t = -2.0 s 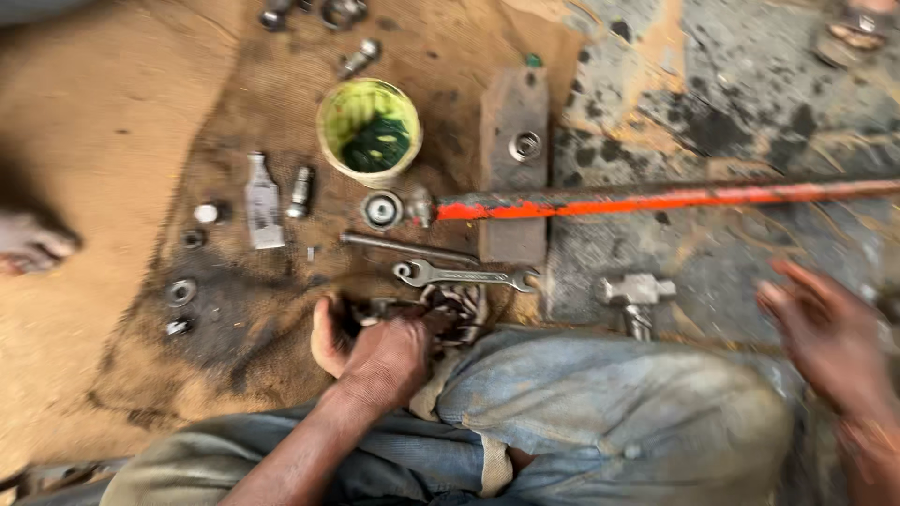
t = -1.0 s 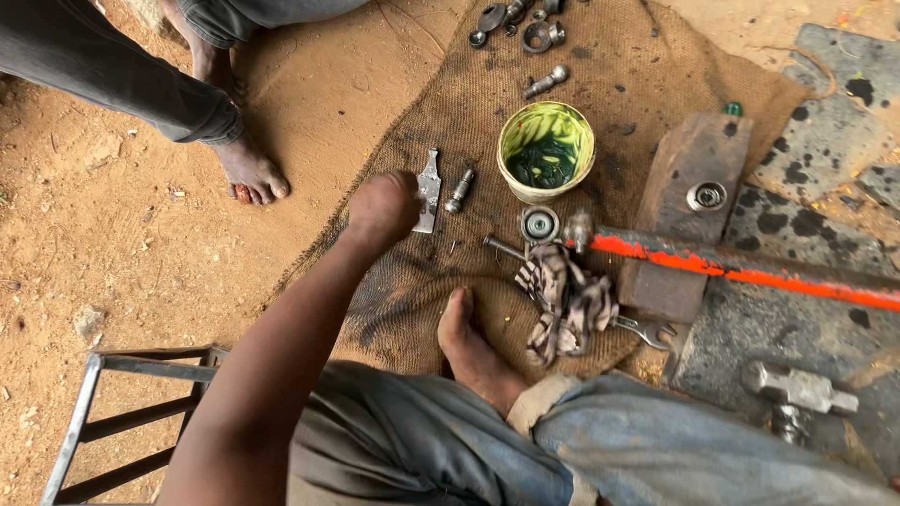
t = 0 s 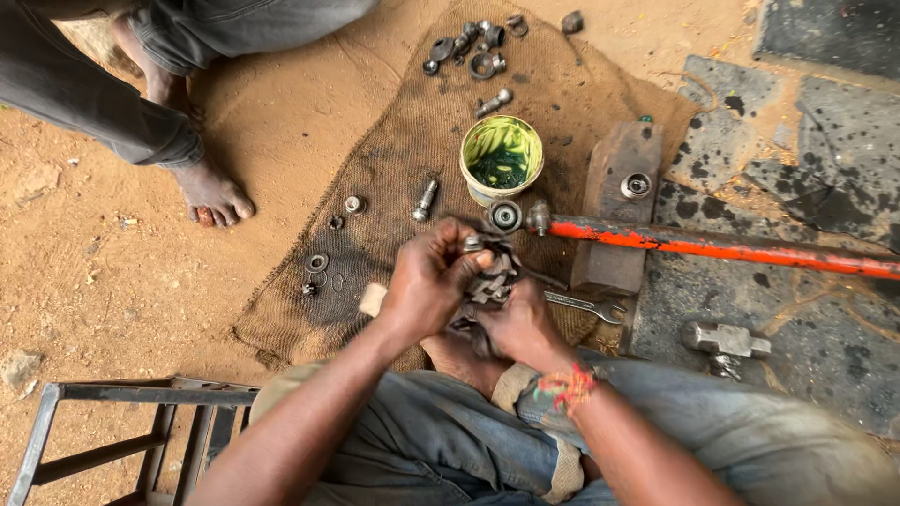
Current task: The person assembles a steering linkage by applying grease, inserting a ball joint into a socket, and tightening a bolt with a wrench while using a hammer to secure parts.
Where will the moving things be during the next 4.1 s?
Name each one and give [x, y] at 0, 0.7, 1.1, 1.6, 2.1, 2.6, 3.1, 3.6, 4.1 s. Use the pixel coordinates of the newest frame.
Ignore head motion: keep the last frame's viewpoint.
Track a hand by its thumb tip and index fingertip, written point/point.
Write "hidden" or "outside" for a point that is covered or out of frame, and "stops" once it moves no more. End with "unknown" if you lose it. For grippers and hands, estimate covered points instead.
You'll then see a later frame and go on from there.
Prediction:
patterned cloth rag: [489, 277] [517, 312] [502, 290] [507, 280] [502, 284] [513, 289] stops
flat metal chisel: [382, 292] [373, 222] [398, 215] [439, 238] [441, 242] [416, 215] [546, 318] [479, 261] [532, 164]
steel hammer: [727, 346] [727, 346] [727, 346] [727, 346] [727, 346] [727, 346] [727, 346] [712, 337] [812, 332]
left hand: [478, 258]/[473, 253] [337, 190]/[351, 183] [378, 186]/[387, 182] [464, 213]/[455, 211] [458, 208]/[453, 208] [416, 205]/[416, 200] [517, 306]/[528, 305] [455, 225]/[458, 244] [539, 160]/[549, 136]
right hand: [473, 310]/[483, 280] [550, 279]/[553, 262] [526, 299]/[532, 298] [557, 203]/[561, 187] [527, 213]/[533, 207] [690, 324]/[685, 314] [733, 320]/[730, 309] [749, 371]/[746, 376] [747, 361]/[744, 367]

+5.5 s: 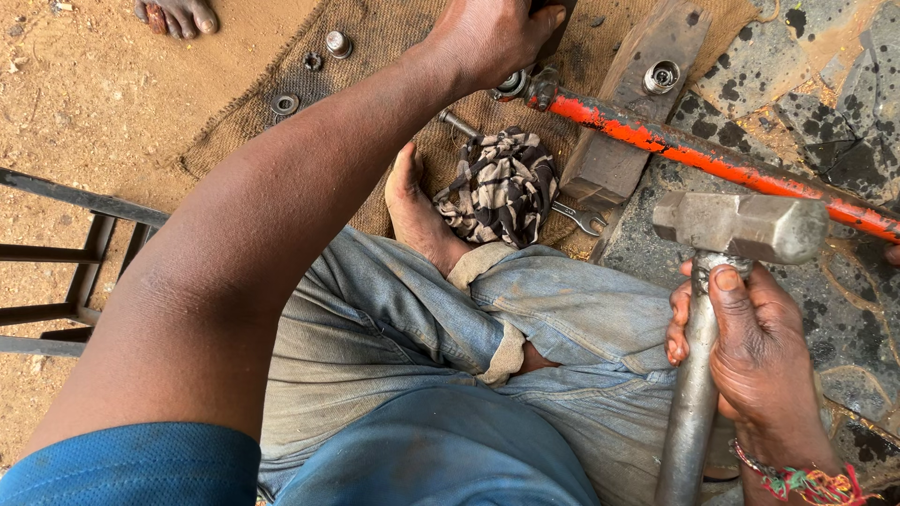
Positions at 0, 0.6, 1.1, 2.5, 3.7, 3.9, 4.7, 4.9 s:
flat metal chisel: [551, 25] [554, 27] [555, 27] [556, 5] outside outside outside outside
steel hammer: [731, 246] [700, 243] [696, 243] [845, 248] [632, 145] [625, 146] [640, 151] [636, 155]
left hand: [557, 11]/[551, 6] [560, 12]/[551, 8] [539, 20]/[547, 3] [545, 22]/[537, 29] [530, 13]/[534, 14] [537, 14]/[540, 11] [548, 3]/outside [548, 8]/outside
right hand: [724, 268]/[689, 272] [695, 268]/[664, 275] [692, 268]/[662, 279] outside [705, 165]/[655, 184] [691, 164]/[645, 185] [688, 171]/[643, 188] [682, 172]/[639, 191]

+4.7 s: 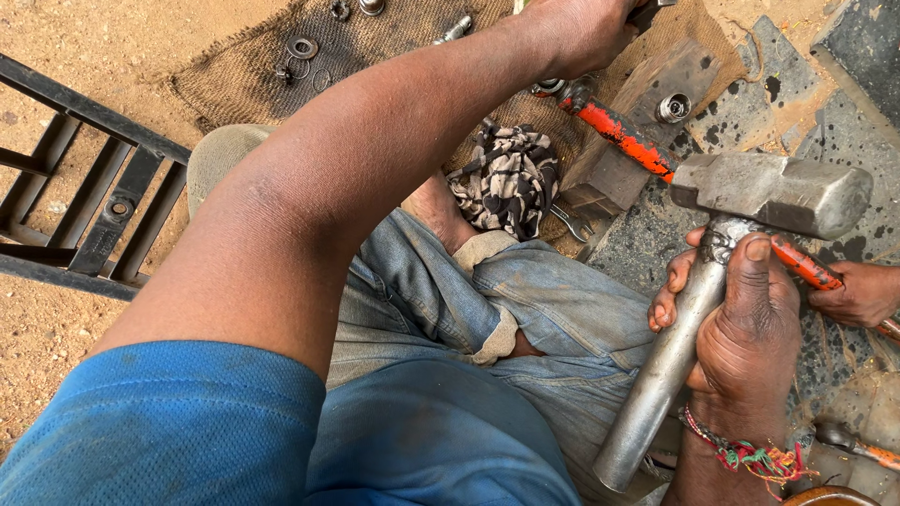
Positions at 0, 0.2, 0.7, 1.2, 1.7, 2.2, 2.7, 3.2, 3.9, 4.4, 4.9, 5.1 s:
flat metal chisel: [647, 11] [647, 15] [646, 13] [646, 13] [653, 28] [666, 44] outside [664, 8] [663, 15] [655, 38] [645, 10] outside
steel hammer: [752, 215] [742, 217] [729, 215] [731, 212] [782, 186] [855, 27] [740, 163] [715, 170] [701, 173] [800, 152] [752, 43] [744, 163]
left hand: [635, 34]/[639, 14] [633, 39]/[637, 17] [633, 36]/[638, 14] [632, 35]/[638, 13] [635, 43]/[630, 46] [640, 47]/[643, 52] [672, 9]/[661, 14] [639, 33]/[635, 26] [635, 39]/[629, 30] [620, 51]/[625, 45] [621, 32]/[621, 22] [627, 4]/outside
right hand: [769, 243]/[698, 242] [757, 242]/[691, 243] [741, 240]/[681, 243] [742, 238]/[683, 243] [789, 213]/[717, 223] [760, 126]/[744, 120] [737, 195]/[683, 210] [708, 202]/[662, 215] [694, 205]/[650, 219] [791, 203]/[731, 203] [752, 117]/[693, 136] [732, 212]/[681, 220]

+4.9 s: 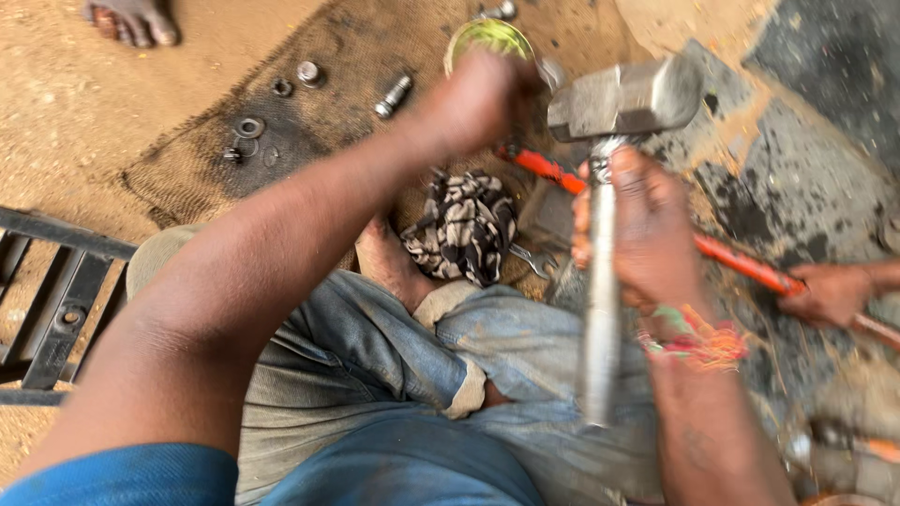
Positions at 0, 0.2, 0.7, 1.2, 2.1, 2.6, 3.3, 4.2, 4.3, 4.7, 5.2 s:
flat metal chisel: [537, 79] [535, 48] [380, 109] [382, 132] stops
steel hammer: [620, 119] [651, 209] [678, 355] [698, 340] stops
threaded metal socket cap: [612, 145] [612, 145] [612, 145] [612, 145] [612, 145] [612, 145] [656, 168] [570, 150] [547, 146] [519, 140] [527, 140]
left hand: [526, 92]/[524, 84] [523, 72]/[509, 65] [379, 96]/[370, 87] [452, 171]/[467, 131] [477, 163]/[501, 149] [481, 161]/[508, 149] [489, 169]/[511, 141] [503, 165]/[521, 135] stops
right hand: [649, 166]/[606, 184] [659, 244]/[618, 253] [690, 377]/[706, 361] [549, 337]/[540, 294] [521, 187]/[541, 155] [518, 173]/[529, 144] [650, 200]/[677, 162] [567, 172]/[575, 134] [549, 170]/[553, 128] [529, 161]/[527, 122] [530, 160]/[539, 122]

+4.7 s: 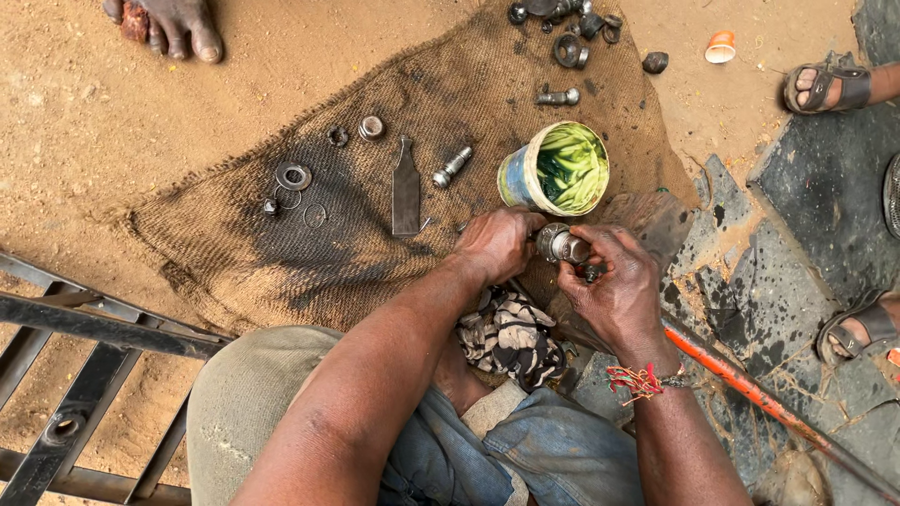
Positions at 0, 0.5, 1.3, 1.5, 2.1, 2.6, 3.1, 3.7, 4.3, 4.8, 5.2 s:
right hand: [566, 265]/[573, 228] [563, 261]/[581, 227] [561, 262]/[602, 250] [556, 265]/[595, 241] [558, 257]/[594, 241] [557, 266]/[601, 245] [556, 257]/[598, 256] [555, 262]/[592, 248] [571, 248]/[602, 258] [562, 264]/[592, 252] [553, 263]/[581, 252]

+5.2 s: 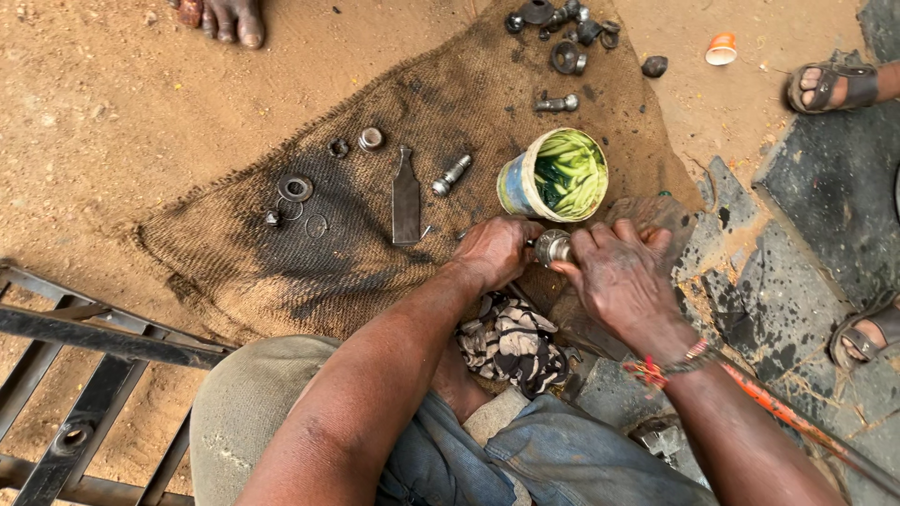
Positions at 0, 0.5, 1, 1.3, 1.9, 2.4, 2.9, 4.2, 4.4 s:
patterned cloth rag: [512, 342] [512, 342] [512, 342] [512, 342] [491, 307] [475, 281] [528, 339] [442, 229] [442, 229]
open-ended steel wrench: hidden hidden hidden hidden [550, 347] [521, 345] [543, 355] [617, 264] [536, 317]
left hand: [531, 252]/[546, 236] [526, 253]/[539, 236] [528, 247]/[537, 229] [521, 244]/[531, 221] [496, 281]/[492, 256] [452, 203]/[433, 195] [524, 318]/[555, 285] [523, 275]/[538, 222] [513, 268]/[540, 223]
right hand: [551, 263]/[578, 252] [548, 252]/[572, 246] [546, 247]/[579, 239] [537, 246]/[570, 262] [463, 306]/[462, 290] [497, 338]/[492, 343] [505, 346]/[493, 346] [585, 269]/[588, 276] [508, 344]/[513, 311]

